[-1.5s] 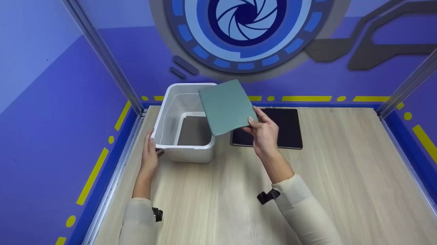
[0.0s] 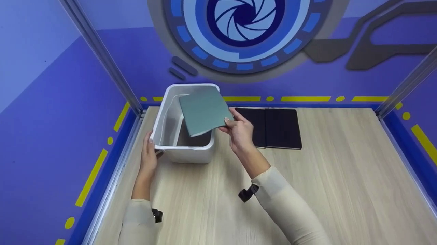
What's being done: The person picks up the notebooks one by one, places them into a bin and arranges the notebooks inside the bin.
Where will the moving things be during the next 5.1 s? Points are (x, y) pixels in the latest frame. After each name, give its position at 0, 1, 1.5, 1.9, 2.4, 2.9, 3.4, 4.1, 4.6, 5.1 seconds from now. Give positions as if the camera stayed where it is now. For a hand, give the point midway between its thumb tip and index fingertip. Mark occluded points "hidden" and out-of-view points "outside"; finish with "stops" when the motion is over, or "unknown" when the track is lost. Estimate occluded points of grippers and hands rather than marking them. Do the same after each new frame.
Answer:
green notebook: (206, 111) (200, 114) (199, 116) (194, 121) (195, 127) stops
right hand: (230, 116) (222, 119) (219, 119) (211, 126) (214, 124) (225, 127) (240, 130) (269, 139) (291, 147) (302, 152)

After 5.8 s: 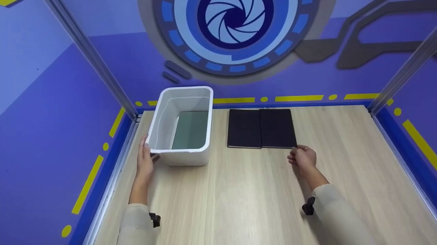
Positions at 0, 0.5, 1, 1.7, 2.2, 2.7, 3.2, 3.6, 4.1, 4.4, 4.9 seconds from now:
right hand: (297, 149) (295, 146) (294, 149) (297, 145) (296, 141) (295, 142) (296, 141) (296, 141) (298, 138) stops

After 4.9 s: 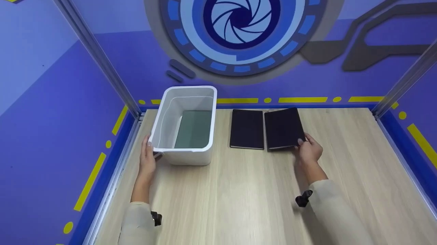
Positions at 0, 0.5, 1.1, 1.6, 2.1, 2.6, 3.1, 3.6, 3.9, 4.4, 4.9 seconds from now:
black notebook: (284, 128) (285, 128) (287, 125) (284, 122) (282, 118) (279, 115) (273, 112) (265, 110) (259, 109) (247, 108) (231, 109)
right hand: (303, 138) (304, 138) (306, 135) (304, 133) (303, 130) (301, 127) (295, 123) (287, 122) (282, 120) (271, 118) (255, 118)

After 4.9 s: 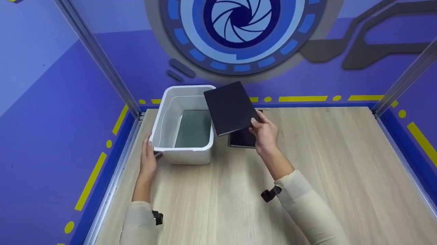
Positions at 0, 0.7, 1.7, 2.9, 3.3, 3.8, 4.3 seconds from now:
black notebook: (231, 108) (218, 109) (200, 114) (193, 130) stops
right hand: (255, 117) (241, 117) (221, 121) (209, 123) (213, 123) (219, 125) (229, 127)

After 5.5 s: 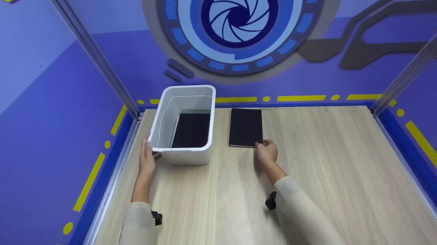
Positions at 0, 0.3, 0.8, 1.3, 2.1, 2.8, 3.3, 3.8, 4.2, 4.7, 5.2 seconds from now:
black notebook: (246, 127) (246, 127) (245, 127) (245, 127) (246, 127) (246, 127) (245, 128) (247, 128) (248, 129) (251, 129) (256, 130)
right hand: (261, 145) (262, 146) (260, 148) (261, 147) (262, 140) (262, 140) (263, 141) (263, 141) (265, 141) (270, 142) (276, 141)

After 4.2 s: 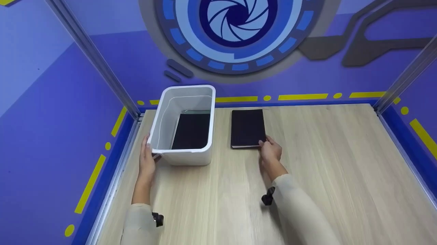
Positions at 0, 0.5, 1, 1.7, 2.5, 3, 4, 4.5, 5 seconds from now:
black notebook: (249, 129) (252, 129) (257, 130) (255, 123) (247, 111) (237, 107) (208, 108) (196, 112) (184, 131)
right hand: (266, 140) (271, 142) (278, 141) (276, 136) (270, 126) (261, 121) (230, 120) (217, 123) (203, 130)

